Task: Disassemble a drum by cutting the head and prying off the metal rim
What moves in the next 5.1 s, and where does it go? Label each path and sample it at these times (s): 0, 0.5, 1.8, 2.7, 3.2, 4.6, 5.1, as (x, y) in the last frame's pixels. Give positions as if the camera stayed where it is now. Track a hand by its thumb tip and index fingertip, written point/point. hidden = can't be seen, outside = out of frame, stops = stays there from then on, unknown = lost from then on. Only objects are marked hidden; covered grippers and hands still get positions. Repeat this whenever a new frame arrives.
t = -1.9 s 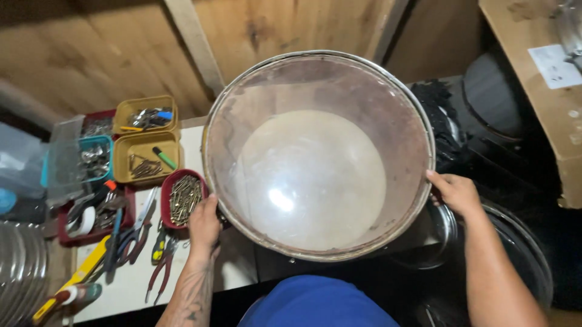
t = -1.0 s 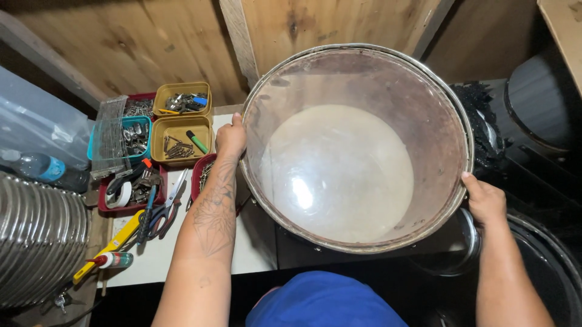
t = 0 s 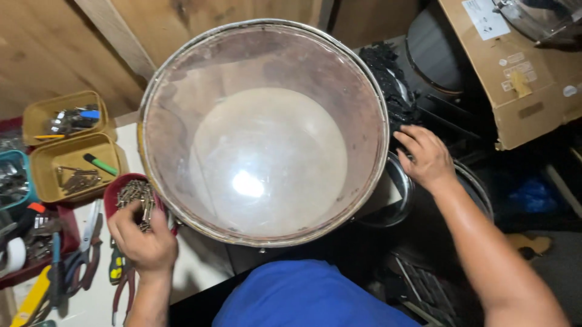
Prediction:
drum with clear head: (264, 134) (267, 136) (273, 128) (278, 130) (276, 130) (270, 129) (283, 124)
metal drum rim with yellow patches: (264, 133) (267, 135) (273, 126) (278, 129) (276, 129) (270, 128) (281, 122)
left hand: (154, 210)/(135, 203) (230, 248)/(240, 237) (227, 247)/(216, 245) (277, 235)/(281, 234) (244, 244)/(209, 237) (157, 155)/(155, 146) (226, 165)/(216, 151)
right hand: (399, 147)/(396, 134) (398, 138)/(382, 136) (400, 129)/(398, 124) (360, 208)/(359, 201) (397, 140)/(403, 141) (325, 215)/(335, 213) (384, 211)/(387, 205)

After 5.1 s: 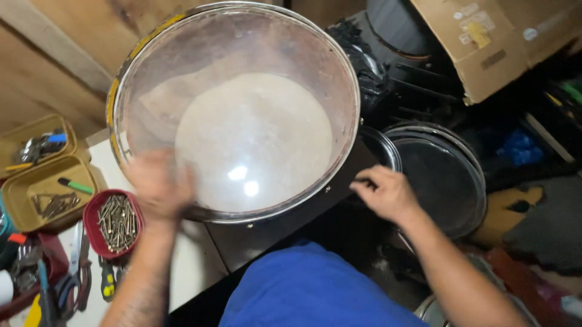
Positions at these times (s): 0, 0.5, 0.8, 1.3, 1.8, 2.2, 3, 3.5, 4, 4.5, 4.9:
drum with clear head: (236, 114) (255, 112) (264, 108) (268, 108) (271, 108) (266, 112) (241, 117) (244, 119) (240, 114) stops
metal drum rim with yellow patches: (234, 112) (254, 111) (263, 106) (268, 107) (270, 106) (266, 111) (240, 117) (244, 118) (240, 114) stops
left hand: (185, 164)/(170, 151) (309, 203)/(308, 196) (306, 202)/(305, 197) (306, 202)/(304, 198) (311, 203)/(310, 198) (268, 212)/(261, 212) (175, 201)/(169, 211) (175, 205)/(168, 213) stops
right hand: (354, 184)/(356, 178) (350, 165)/(344, 152) (350, 165)/(343, 152) (353, 161)/(347, 153) (353, 165)/(343, 149) (366, 96)/(369, 91) (348, 56)/(361, 73) (328, 13)/(338, 31) (302, 5)/(317, 15) (306, 9)/(319, 19) (306, 9)/(319, 21)

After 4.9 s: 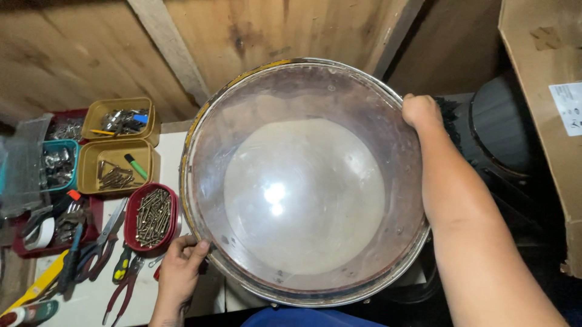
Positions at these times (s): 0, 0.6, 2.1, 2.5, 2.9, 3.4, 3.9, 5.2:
drum with clear head: (306, 183) (312, 184) (311, 180) (313, 181) (314, 180) (315, 180) stops
metal drum rim with yellow patches: (306, 183) (312, 184) (309, 178) (312, 180) (312, 179) (313, 179) (312, 179) (318, 183)
left hand: (205, 243)/(197, 241) (223, 76)/(213, 84) (231, 93)/(221, 97) (226, 78)/(220, 101) (227, 78)/(221, 102) (218, 77)/(215, 99) (209, 69)/(212, 90) (179, 149)/(179, 171)

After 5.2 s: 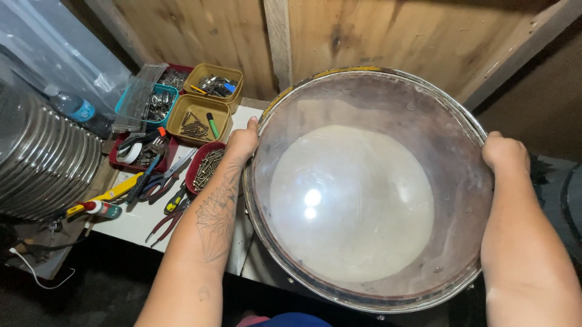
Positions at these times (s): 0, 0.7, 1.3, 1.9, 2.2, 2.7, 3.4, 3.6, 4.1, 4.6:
metal drum rim with yellow patches: (366, 189) (368, 189) (358, 186) (357, 183) (357, 184) (361, 184) (362, 183) (360, 179) stops
left hand: (254, 116)/(245, 137) (252, 117)/(245, 131) (256, 134)/(249, 131) (252, 157)/(245, 152) (254, 154)/(247, 150) (249, 149)/(249, 144) (252, 141)/(246, 140) (247, 140)/(242, 140) (251, 118)/(236, 126) (275, 93)/(260, 95)
right hand: (498, 133)/(505, 154) (507, 136)/(509, 148) (468, 257)/(485, 275) (482, 272)/(486, 266) (461, 256)/(481, 261) (473, 255)/(491, 260) (490, 253)/(491, 270) (489, 252)/(491, 274) (485, 272)/(493, 310) (458, 291)/outside

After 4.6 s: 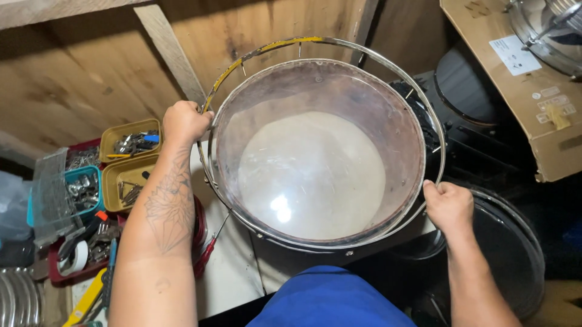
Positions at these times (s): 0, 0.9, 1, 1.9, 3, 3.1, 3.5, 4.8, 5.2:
left hand: (211, 113)/(198, 122) (239, 75)/(225, 82) (243, 73)/(230, 79) (255, 63)/(242, 66) (192, 134)/(196, 141) (206, 141)/(209, 146) (200, 132)/(208, 137) (189, 121)/(194, 130) (192, 104)/(202, 109)
right hand: (428, 181)/(442, 208) (392, 223)/(398, 253) (383, 228)/(389, 260) (355, 231)/(360, 262) (362, 236)/(365, 267) (361, 235)/(362, 268) (360, 230)/(354, 263) (379, 231)/(379, 226) (374, 234)/(375, 227)

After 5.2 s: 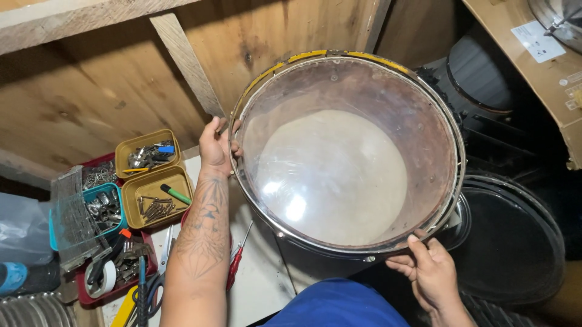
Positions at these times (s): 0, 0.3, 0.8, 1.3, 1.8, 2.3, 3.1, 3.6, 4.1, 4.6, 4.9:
metal drum rim with yellow patches: (346, 152) (346, 152) (345, 154) (339, 154) (346, 150) (356, 150) (359, 151) (358, 153) (353, 151) (342, 154) (345, 159)
left hand: (216, 120)/(224, 123) (231, 126)/(225, 120) (233, 143)/(230, 135) (234, 155)/(228, 145) (239, 207)/(235, 219) (278, 227)/(266, 229) (281, 227)/(278, 237) (287, 231)/(285, 238) (285, 229)/(281, 242) (286, 232)/(277, 246) (284, 236)/(284, 253)
right hand: (412, 239)/(411, 232) (411, 238)/(409, 231) (405, 239)/(406, 253) (407, 238)/(419, 267) (462, 182)/(472, 190) (451, 173)/(463, 181) (455, 172)/(465, 173) (425, 249)/(425, 234) (425, 246)/(420, 238) (413, 124)/(418, 121) (392, 74)/(398, 61)

